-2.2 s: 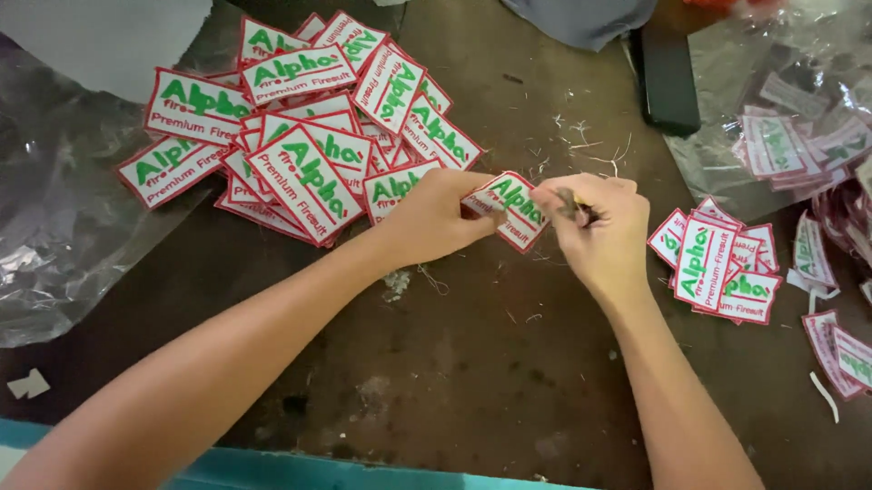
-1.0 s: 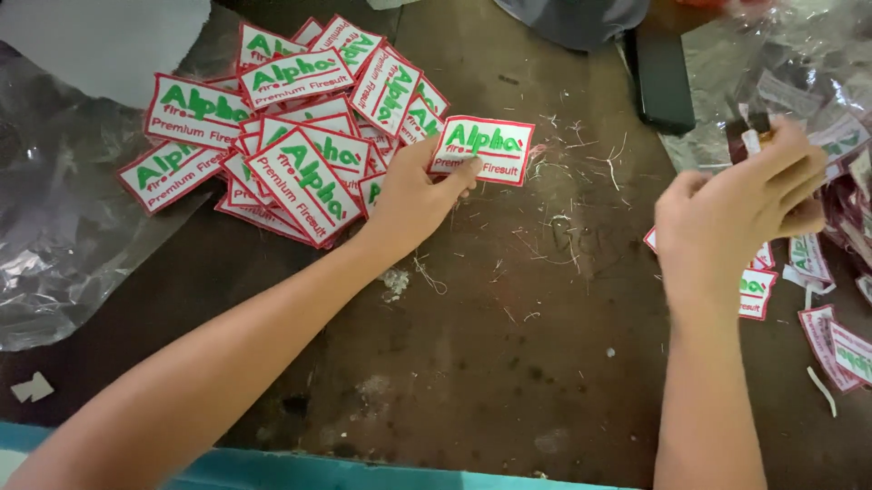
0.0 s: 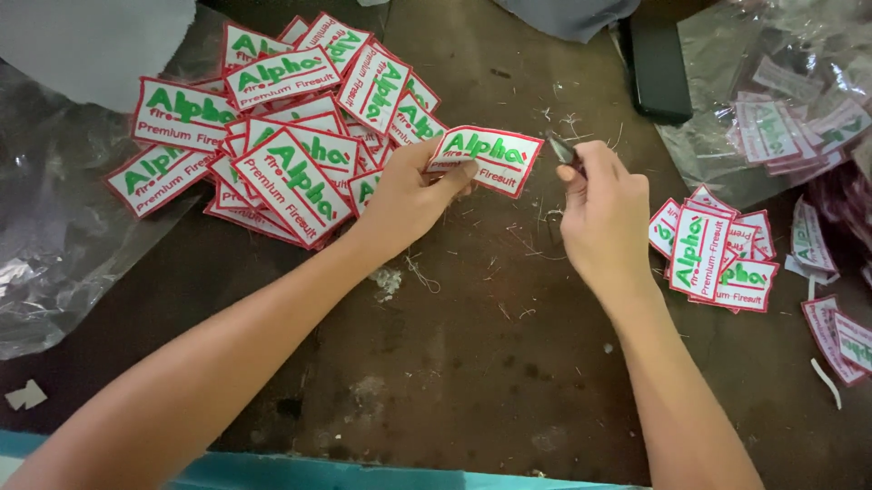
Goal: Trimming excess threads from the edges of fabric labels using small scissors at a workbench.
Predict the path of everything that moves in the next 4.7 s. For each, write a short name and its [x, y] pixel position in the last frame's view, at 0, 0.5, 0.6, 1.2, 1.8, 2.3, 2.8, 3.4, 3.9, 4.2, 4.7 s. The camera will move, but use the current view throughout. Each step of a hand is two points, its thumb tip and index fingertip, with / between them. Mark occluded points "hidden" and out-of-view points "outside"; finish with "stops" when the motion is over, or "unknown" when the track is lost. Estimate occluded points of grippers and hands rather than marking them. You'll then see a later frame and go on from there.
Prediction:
red-bordered Alpha fabric label: [486, 159] [497, 173] [495, 173] [485, 174] [476, 135] [474, 138] [477, 136] [481, 132] [488, 139] [498, 157] [497, 161]
small thread snips: [571, 158] [580, 193] [570, 191] [572, 163] [558, 165] [514, 198] [514, 194] [511, 185] [530, 179] [539, 177] [529, 181]
left hand: [470, 166]/[477, 150] [477, 179]/[486, 160] [476, 179]/[489, 160] [483, 179]/[492, 157] [470, 155]/[473, 131] [466, 154]/[469, 132] [464, 162]/[469, 146] [472, 161]/[474, 168] [475, 165]/[472, 157] [475, 169]/[473, 153] [474, 172]/[480, 165]
right hand: [562, 163]/[573, 163] [532, 177]/[553, 161] [527, 173]/[529, 182] [520, 213]/[580, 139] [543, 180]/[564, 156] [497, 213]/[522, 199] [495, 209]/[521, 190] [505, 203]/[520, 192] [516, 196]/[539, 178] [543, 187]/[558, 172] [530, 193]/[546, 190]

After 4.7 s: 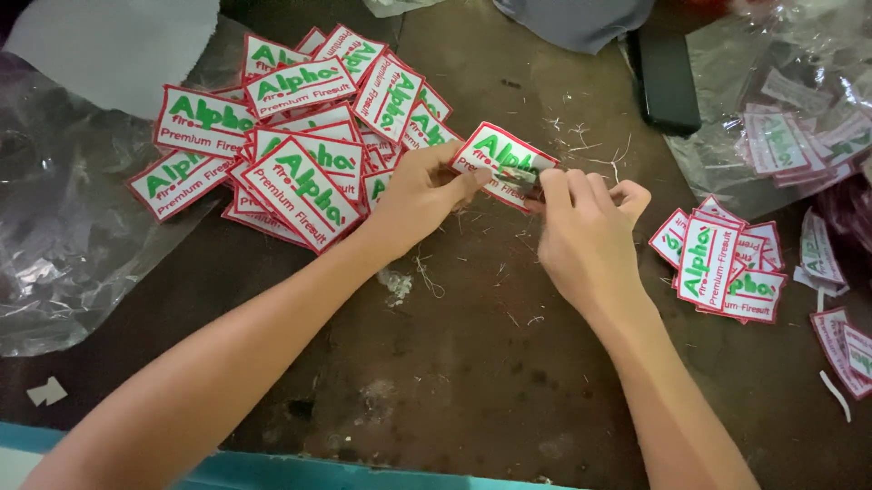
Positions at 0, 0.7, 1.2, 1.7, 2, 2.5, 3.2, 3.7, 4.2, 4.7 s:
red-bordered Alpha fabric label: [504, 166] [506, 156] [510, 152] [507, 141] [514, 146] [516, 143] [516, 146] [517, 150] [517, 154] [516, 177]
small thread snips: [535, 185] [559, 174] [530, 243] [525, 198] [525, 201] [525, 196] [523, 197] [521, 193] [524, 194] [589, 192]
left hand: [482, 176]/[487, 169] [481, 163]/[490, 158] [472, 162]/[482, 160] [485, 168]/[489, 152] [486, 173]/[490, 155] [486, 178]/[490, 163] [493, 179]/[494, 160] [490, 182]/[491, 163] [493, 182]/[493, 164] [496, 195]/[500, 167]
right hand: [536, 197]/[552, 195] [546, 186]/[566, 179] [506, 231]/[517, 224] [505, 213]/[531, 195] [508, 208]/[529, 205] [507, 207]/[535, 199] [509, 208]/[537, 198] [512, 212]/[528, 207] [518, 209]/[530, 207] [546, 183]/[553, 196]

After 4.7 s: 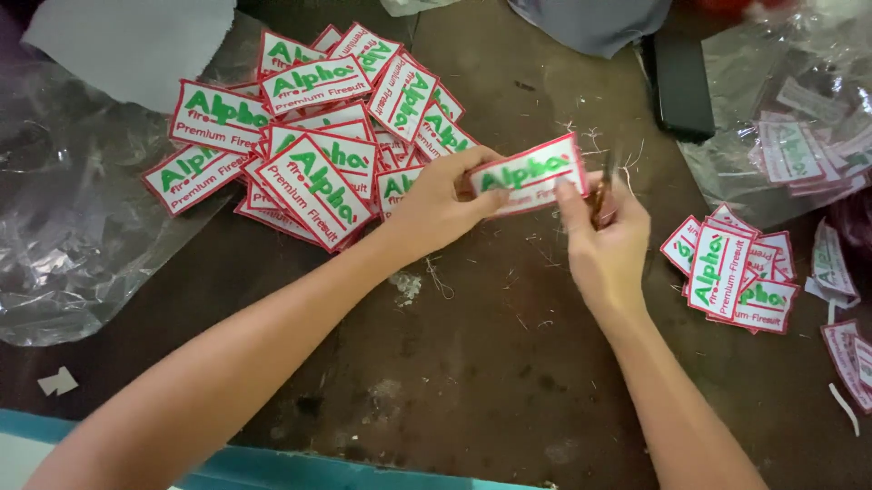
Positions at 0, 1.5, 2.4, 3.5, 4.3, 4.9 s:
red-bordered Alpha fabric label: [529, 177] [511, 208] [491, 204] [494, 205] [492, 207] [517, 201]
small thread snips: [602, 195] [534, 196] [549, 198] [556, 205] [539, 205] [545, 204]
left hand: [508, 195]/[513, 167] [493, 175]/[505, 177] [501, 172]/[509, 165] stops
right hand: [558, 184]/[565, 198] [523, 205]/[548, 214] [525, 204]/[565, 206] [536, 207]/[568, 215] [529, 213]/[558, 222] [529, 210]/[562, 208]

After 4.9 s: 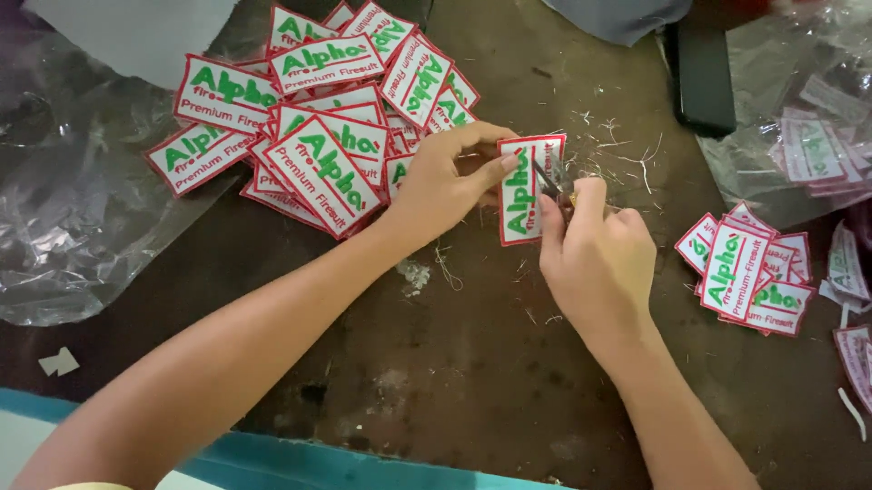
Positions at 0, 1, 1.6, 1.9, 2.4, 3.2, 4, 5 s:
left hand: [516, 160]/[520, 140] [520, 168]/[529, 153] [517, 162]/[528, 148] [516, 164]/[529, 152] [515, 164]/[523, 153] [517, 158]/[525, 148] [516, 166]/[520, 160] [515, 164]/[523, 156]
right hand: [543, 199]/[577, 198] [543, 201]/[563, 201] [533, 199]/[568, 197] [534, 196]/[569, 200] [532, 198]/[566, 206] [540, 197]/[569, 199] [534, 198]/[569, 204] [533, 199]/[558, 201]

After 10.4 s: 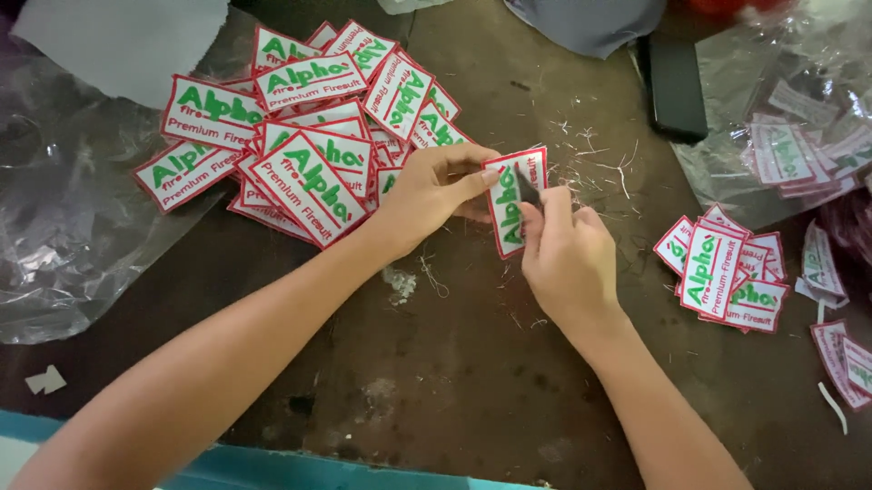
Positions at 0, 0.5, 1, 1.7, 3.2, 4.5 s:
red-bordered Alpha fabric label: [518, 201] [498, 206] [496, 213] [489, 224] [486, 199] [502, 196]
small thread snips: [533, 196] [543, 190] [547, 189] [579, 207] [677, 173] [576, 205]
left hand: [496, 173]/[508, 160] [482, 168]/[500, 150] [489, 174]/[506, 157] [498, 191]/[512, 164] [514, 201]/[493, 159] [515, 212]/[512, 135]
right hand: [525, 211]/[544, 215] [531, 205]/[555, 207] [536, 204]/[560, 205] [531, 203]/[551, 198] [651, 156]/[653, 183] [527, 212]/[526, 224]

